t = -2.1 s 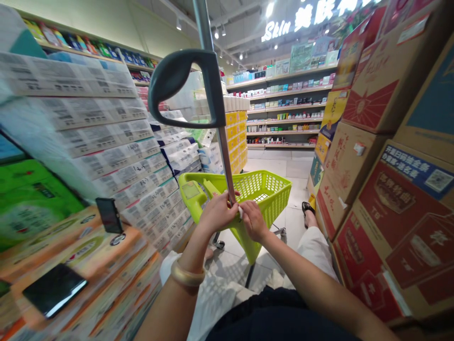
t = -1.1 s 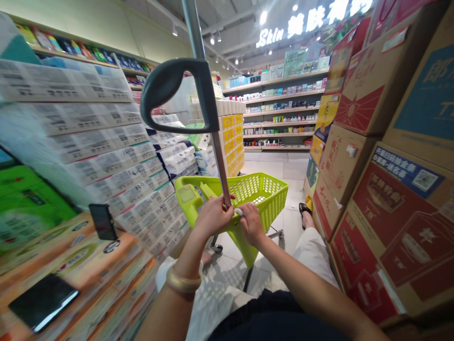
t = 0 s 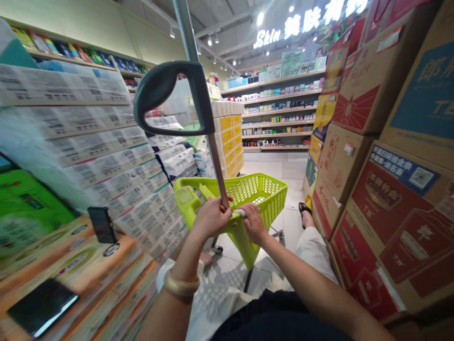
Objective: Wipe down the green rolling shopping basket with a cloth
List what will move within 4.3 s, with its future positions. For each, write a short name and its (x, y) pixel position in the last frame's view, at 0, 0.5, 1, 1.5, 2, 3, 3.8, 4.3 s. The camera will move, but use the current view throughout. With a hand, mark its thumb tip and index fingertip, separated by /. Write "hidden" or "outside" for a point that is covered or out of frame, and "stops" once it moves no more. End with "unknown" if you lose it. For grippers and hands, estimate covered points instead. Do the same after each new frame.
small white cloth: (240, 212) (240, 212) (238, 213) (240, 212) (245, 208) (249, 211) (252, 210) (244, 214)
left hand: (230, 208)/(232, 202) (230, 208)/(232, 202) (230, 209)/(231, 203) (231, 208)/(232, 203) (231, 208)/(232, 203) (226, 211)/(228, 206) (218, 214)/(220, 212) (215, 215)/(216, 218)
right hand: (245, 217)/(237, 212) (244, 217)/(236, 212) (243, 217)/(236, 213) (245, 216)/(237, 211) (248, 214)/(240, 208) (252, 214)/(245, 212) (254, 214)/(248, 213) (246, 218)/(242, 218)

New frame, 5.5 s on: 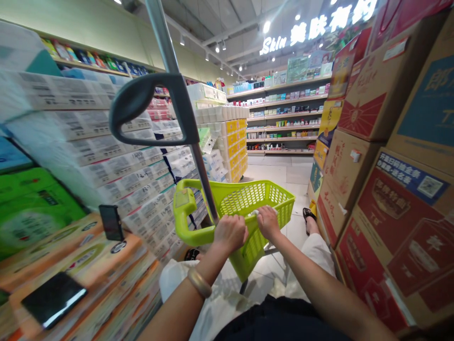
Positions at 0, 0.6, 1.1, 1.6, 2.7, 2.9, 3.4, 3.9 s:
small white cloth: (257, 213) (261, 213) (254, 217) (260, 217) (259, 225) (258, 227) (247, 217) (249, 220)
right hand: (258, 215)/(253, 217) (262, 216)/(256, 212) (257, 220)/(254, 218) (261, 220)/(257, 217) (243, 247)/(237, 247) (261, 230)/(258, 230) (251, 224)/(247, 221) (253, 221)/(250, 222)

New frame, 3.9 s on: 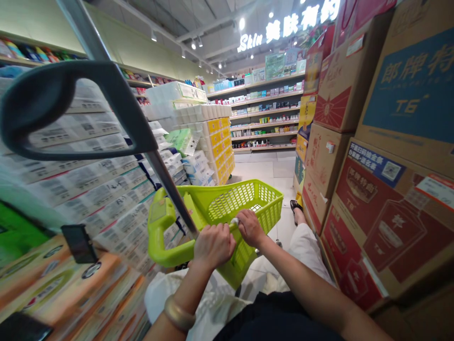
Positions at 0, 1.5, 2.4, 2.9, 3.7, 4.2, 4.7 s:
green rolling shopping basket: (223, 214) (230, 213) (232, 215) (234, 217) (236, 218) (232, 217) (226, 214)
small white cloth: (236, 222) (237, 216) (249, 212) (251, 212) (246, 215) (259, 213) (243, 216)
left hand: (230, 234)/(227, 234) (231, 227)/(226, 231) (222, 223)/(219, 227) (224, 224)/(221, 227) (222, 217)/(217, 224) (211, 213)/(208, 220) (224, 229)/(227, 216)
right hand: (240, 222)/(237, 223) (243, 216)/(238, 214) (251, 212)/(248, 214) (251, 212)/(248, 214) (249, 214)/(244, 215) (259, 212)/(258, 215) (244, 217)/(243, 216)

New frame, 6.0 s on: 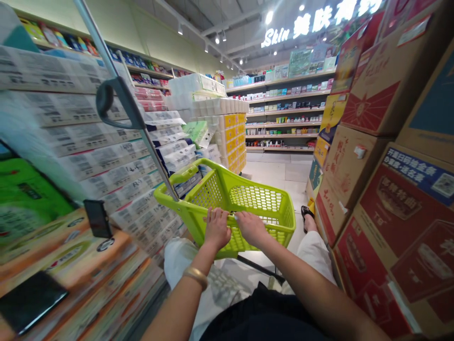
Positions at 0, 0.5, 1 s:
small white cloth: (235, 217) (245, 221) (258, 223)
right hand: (238, 219)/(236, 218) (247, 223)/(244, 221) (257, 226)/(254, 221)

